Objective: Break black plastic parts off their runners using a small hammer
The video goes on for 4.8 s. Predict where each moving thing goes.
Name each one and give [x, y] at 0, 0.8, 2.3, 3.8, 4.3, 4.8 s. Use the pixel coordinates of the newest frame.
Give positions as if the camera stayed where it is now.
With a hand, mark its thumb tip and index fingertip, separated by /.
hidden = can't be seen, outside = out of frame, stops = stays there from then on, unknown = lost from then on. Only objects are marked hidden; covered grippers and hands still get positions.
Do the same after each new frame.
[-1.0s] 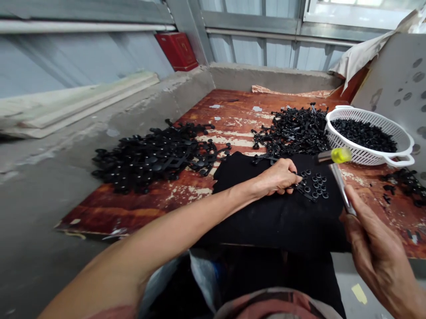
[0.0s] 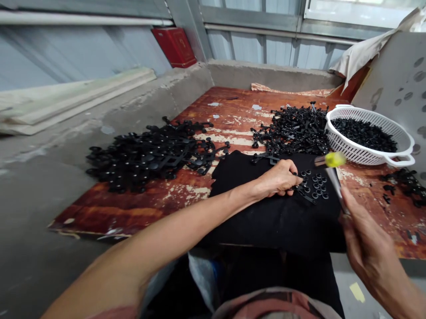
small hammer with yellow and black tips: [341, 199] [360, 215] [366, 213] [358, 226] [362, 233] [355, 237]
black plastic runner with ring ends: [302, 191] [298, 195] [272, 164] hidden hidden hidden
left hand: [301, 180]/[299, 175] [278, 211]/[281, 208] [267, 151]/[271, 152] [316, 238]/[327, 245] [317, 249]/[321, 254] [305, 246]/[312, 246]
right hand: [344, 219]/[338, 187] [358, 221]/[363, 199] [361, 223]/[369, 200] [346, 233]/[341, 223] [342, 237]/[342, 232] [342, 236]/[338, 234]

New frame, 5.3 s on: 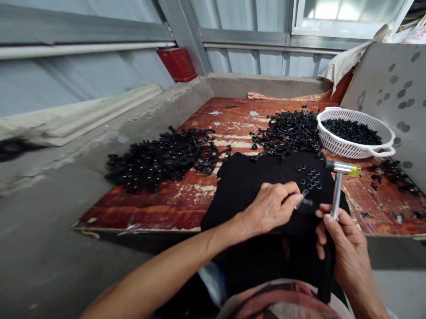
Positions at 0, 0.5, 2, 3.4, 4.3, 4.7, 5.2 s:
small hammer with yellow and black tips: [334, 217] [349, 221] [347, 218] hidden [337, 193] [326, 191] [322, 191]
black plastic runner with ring ends: [303, 198] [298, 183] [298, 181] stops
left hand: [301, 195]/[298, 206] [298, 179]/[292, 185] [299, 176]/[292, 184] [298, 176]/[290, 184] stops
right hand: [325, 214]/[322, 207] [337, 221]/[335, 215] [334, 219]/[335, 216] unknown

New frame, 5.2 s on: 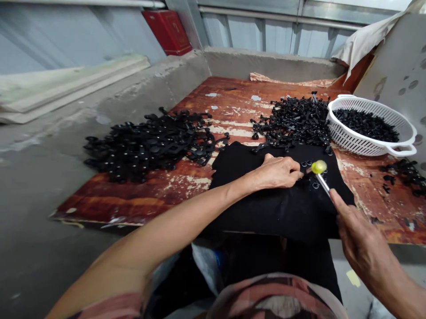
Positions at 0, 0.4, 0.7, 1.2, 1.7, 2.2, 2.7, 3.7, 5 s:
small hammer with yellow and black tips: [333, 197] [353, 215] [352, 222] [346, 211] [347, 208] [348, 203] [367, 226] [362, 223] [349, 214]
black plastic runner with ring ends: [302, 179] [299, 180] [298, 181] [321, 219] [321, 222] [316, 234] [301, 198] stops
left hand: [302, 174]/[291, 184] [296, 179]/[293, 177] [292, 187]/[303, 174] [326, 233]/[335, 222] [327, 222]/[319, 205] [349, 219]/[323, 223] [317, 185]/[312, 192] [315, 185]/[313, 192] [311, 187]/[309, 194]
right hand: [348, 225]/[342, 193] [349, 226]/[349, 196] [352, 225]/[356, 202] [331, 211]/[331, 214] [335, 208]/[332, 207] [337, 204]/[333, 204] [356, 222]/[353, 215] [352, 220]/[348, 214] [352, 230]/[347, 199]

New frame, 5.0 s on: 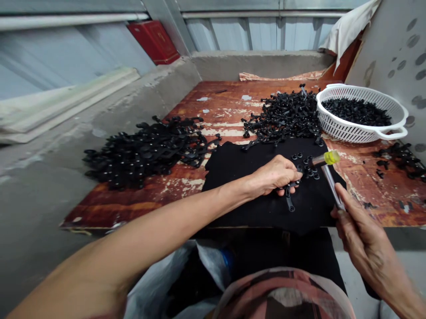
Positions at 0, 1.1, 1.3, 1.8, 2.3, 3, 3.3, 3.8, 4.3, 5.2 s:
small hammer with yellow and black tips: [337, 199] [345, 197] [346, 194] [341, 191] [357, 196] [356, 215] [355, 215] [355, 214] [349, 206] [337, 189]
right hand: [341, 214]/[335, 185] [350, 221]/[346, 188] [354, 220]/[353, 187] [350, 219]/[341, 185] [358, 218]/[358, 184] [354, 218]/[357, 197] stops

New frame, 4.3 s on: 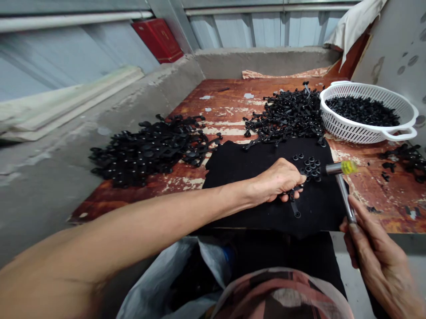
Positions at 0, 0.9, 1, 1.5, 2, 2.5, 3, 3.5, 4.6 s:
small hammer with yellow and black tips: [351, 211] [339, 193] [357, 194] [349, 199] [356, 206] [358, 215] stops
black plastic runner with ring ends: [292, 194] [297, 195] [297, 196] [296, 198] [292, 194] [267, 192] [296, 183] [304, 185] [304, 187]
left hand: [303, 182]/[299, 190] [307, 185]/[303, 189] [306, 185]/[302, 190] [306, 185]/[303, 190] [297, 179]/[295, 182] [254, 204]/[276, 193] [306, 181]/[298, 188] [313, 177]/[306, 185] [314, 178]/[307, 186]

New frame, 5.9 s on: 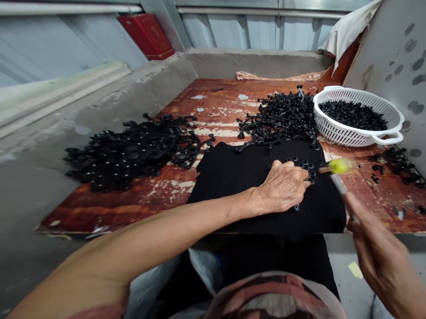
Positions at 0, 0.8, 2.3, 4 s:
small hammer with yellow and black tips: [349, 204] hidden [352, 227] [337, 202]
black plastic runner with ring ends: [298, 191] [297, 192] [272, 171] [277, 172]
left hand: [308, 183]/[297, 190] [307, 185]/[298, 191] [280, 156]/[283, 161] [281, 158]/[282, 164]

